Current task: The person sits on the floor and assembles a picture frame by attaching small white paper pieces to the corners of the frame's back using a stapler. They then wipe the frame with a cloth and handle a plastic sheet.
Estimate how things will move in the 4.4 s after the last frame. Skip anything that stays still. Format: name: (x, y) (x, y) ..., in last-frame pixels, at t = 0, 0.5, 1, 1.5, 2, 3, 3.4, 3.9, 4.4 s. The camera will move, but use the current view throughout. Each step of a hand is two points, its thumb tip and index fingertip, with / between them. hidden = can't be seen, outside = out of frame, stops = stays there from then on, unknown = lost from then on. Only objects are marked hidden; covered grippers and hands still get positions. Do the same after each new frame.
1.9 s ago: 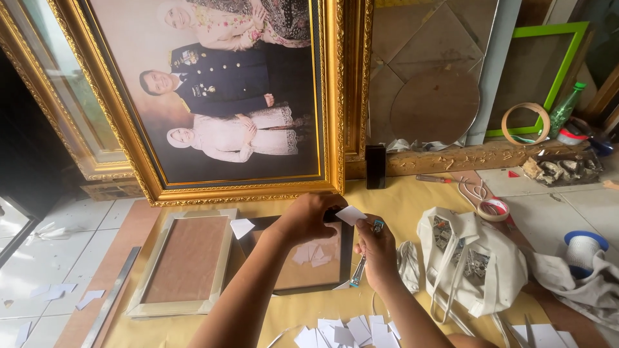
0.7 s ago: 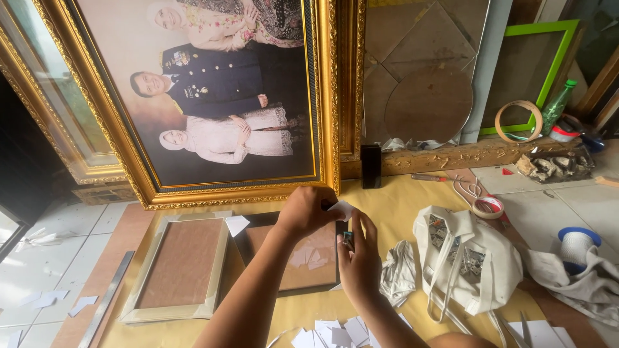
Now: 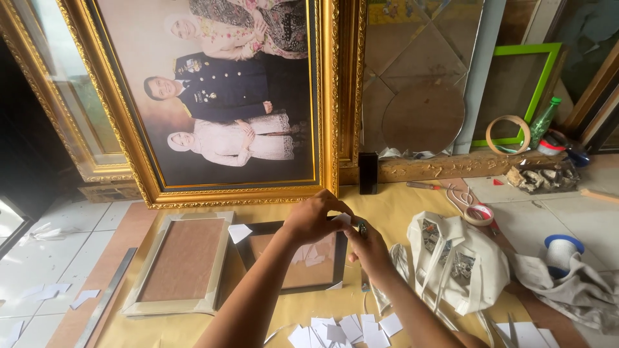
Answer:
black picture frame: (296, 257) (290, 273) (295, 320) (290, 347) outside (296, 293) (296, 278) (301, 273) (302, 266)
metal stapler with blue tips: (363, 253) (382, 269) (375, 301) hidden hidden (383, 267) (373, 232) (368, 221) (371, 224)
white paper corner piece: (342, 219) (345, 240) (360, 295) outside outside (348, 268) (347, 254) (346, 246) (345, 239)
left hand: (349, 223)/(352, 216) (352, 244)/(348, 241) (363, 320)/(354, 312) outside outside (352, 276)/(343, 263) (349, 253)/(337, 248) (347, 240)/(338, 236) (345, 233)/(339, 228)
right hand: (344, 224)/(339, 225) (364, 234)/(361, 231) (368, 313)/(355, 286) outside/(359, 334) outside/(360, 345) (358, 265)/(353, 259) (348, 244)/(353, 240) (354, 236)/(357, 232) (356, 227)/(355, 225)

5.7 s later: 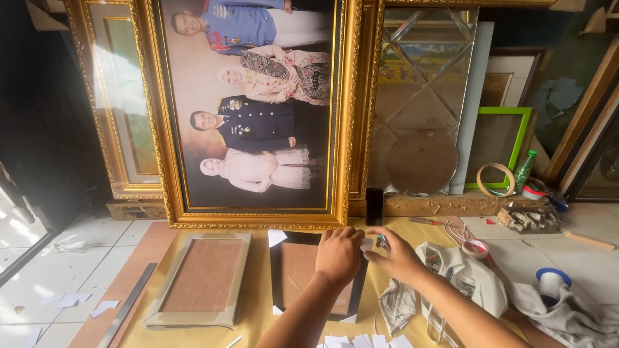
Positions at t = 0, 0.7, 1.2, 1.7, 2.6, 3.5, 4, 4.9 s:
black picture frame: (311, 276) (311, 289) (304, 315) (307, 338) (307, 324) (320, 274) (326, 261) (320, 282)
metal stapler with blue tips: (384, 244) (382, 257) (376, 304) (376, 337) (377, 326) (400, 308) stops
white paper corner piece: (367, 245) (370, 272) (375, 317) hidden hidden (366, 252) (360, 219) (267, 272)
left hand: (358, 247)/(361, 239) (360, 270)/(365, 263) (362, 320)/(369, 308) outside/(370, 337) (366, 333)/(368, 307) (321, 272)/(321, 237) (318, 287)/(301, 258) (290, 286)/(296, 288)
right hand: (364, 253)/(366, 232) (373, 272)/(367, 247) (375, 323)/(360, 298) outside/(363, 330) (374, 329)/(370, 319) (345, 297)/(340, 299) (356, 264)/(350, 263) (346, 288)/(335, 322)

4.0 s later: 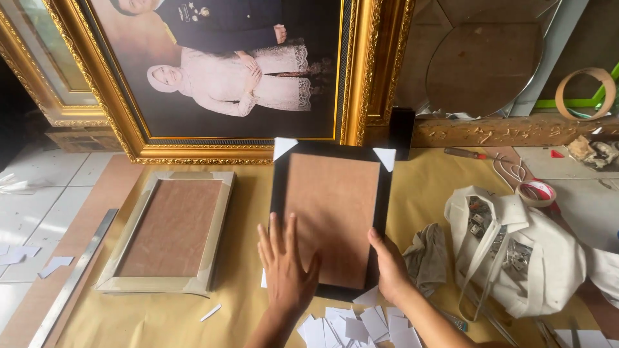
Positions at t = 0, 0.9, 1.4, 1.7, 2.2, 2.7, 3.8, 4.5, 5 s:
black picture frame: (329, 218) (321, 248) (329, 254) (331, 252) (342, 261) (349, 262) (323, 268) (324, 267) (328, 264)
small off-white wiping cloth: (426, 257) (426, 257) (421, 263) (414, 235) (359, 224) (307, 257) (386, 245) (368, 209) (292, 282)
white paper corner piece: (385, 158) (242, 235) (260, 209) (262, 207) (280, 214) (280, 220) (263, 219) stops
left hand: (317, 253)/(292, 215) (276, 255)/(286, 255) (278, 228)/(281, 240) (274, 240)/(281, 225) (281, 238)/(314, 231) (259, 238)/(307, 244) (260, 237)/(295, 226) (280, 245)/(279, 224) (276, 242)/(278, 234)
right hand: (373, 228)/(364, 219) (358, 264)/(340, 303) (412, 266)/(428, 249) (414, 227)/(415, 214) (344, 240)/(344, 223) (286, 304)/(281, 251) (365, 251)/(377, 236) (345, 211)/(361, 199) (275, 345)/(287, 278)

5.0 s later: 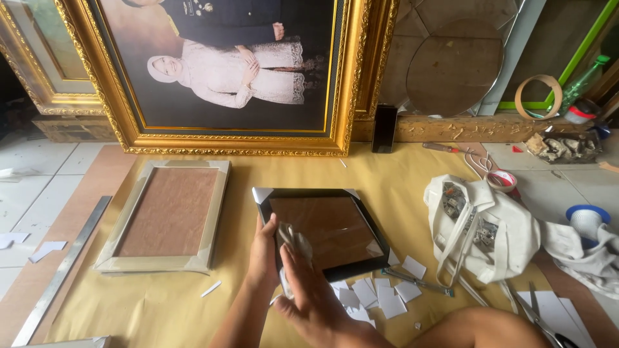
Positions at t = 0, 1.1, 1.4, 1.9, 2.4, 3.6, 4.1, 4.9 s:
black picture frame: (322, 235) (304, 240) (311, 234) (308, 237) (328, 238) (340, 211) (349, 184) (316, 206)
small off-white wiping cloth: (293, 244) (316, 202) (327, 225) (330, 193) (380, 216) (396, 204) (399, 145) (426, 152)
white paper corner piece: (261, 194) (242, 200) (252, 194) (251, 196) (266, 193) (279, 187) (271, 225) (280, 245)
left hand: (275, 216)/(277, 210) (215, 211)/(249, 199) (231, 215)/(266, 199) (252, 210)/(256, 209) (269, 214)/(280, 219) (278, 205)/(289, 202) (254, 256)/(262, 233) (249, 182)/(265, 205)
right hand: (279, 299)/(285, 248) (292, 212)/(303, 201) (295, 241)/(307, 228) (305, 194)/(315, 189) (392, 229)/(378, 216) (430, 166)/(398, 170) (405, 97)/(393, 107) (378, 137)/(367, 147)

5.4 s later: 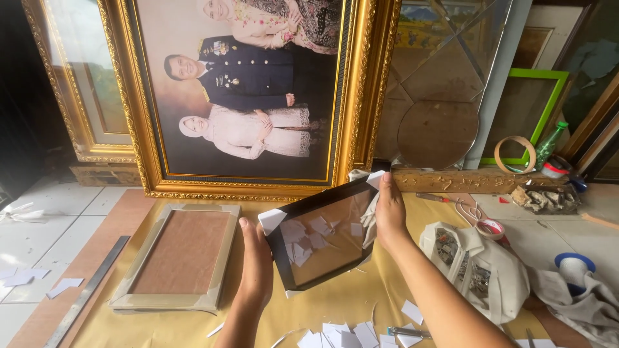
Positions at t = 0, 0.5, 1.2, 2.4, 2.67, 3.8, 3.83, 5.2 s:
black picture frame: (322, 232) (333, 257) (330, 258) (282, 250) (271, 250) (282, 252) (277, 250) outside
small off-white wiping cloth: (370, 215) (374, 235) (374, 239) (341, 248) (355, 254) (378, 271) stops
white paper corner piece: (291, 293) (291, 314) (291, 315) (284, 313) (283, 315) (354, 287) (349, 287) outside
left hand: (242, 220)/(291, 215) (340, 220)/(346, 212) (339, 226)/(339, 217) (265, 235)/(247, 223) (224, 220)/(226, 228) (198, 248)/(219, 266) (191, 245)/(208, 263) outside
right hand: (392, 175)/(376, 179) (397, 199)/(392, 192) (396, 200)/(389, 193) (342, 216)/(329, 229) (371, 215)/(354, 230) (354, 268)/(348, 262) (347, 267)/(343, 264) outside

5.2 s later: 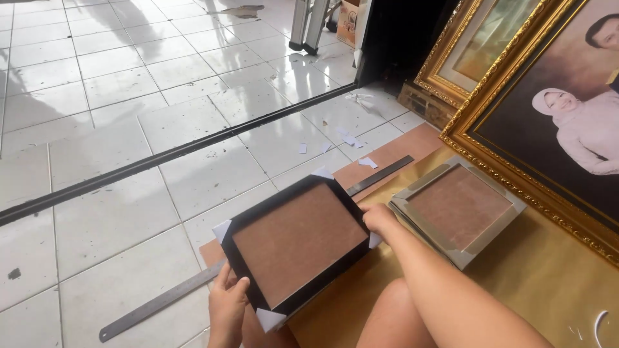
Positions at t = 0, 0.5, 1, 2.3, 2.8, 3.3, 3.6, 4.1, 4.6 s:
left hand: (245, 280)/(236, 255) (247, 284)/(237, 262) (250, 281)/(239, 263) (250, 278)/(227, 265) (332, 236)/(316, 220) (529, 185)/(502, 175) (465, 256)/(453, 256) (455, 253)/(442, 252) (455, 233)/(459, 241)
right hand: (375, 222)/(350, 216) (354, 218)/(359, 216) (351, 220)/(355, 222) (349, 213)/(352, 211) (387, 202)/(391, 205) (463, 250)/(466, 255) (475, 280)/(496, 289) (479, 274)/(488, 281) (474, 257)/(471, 269)

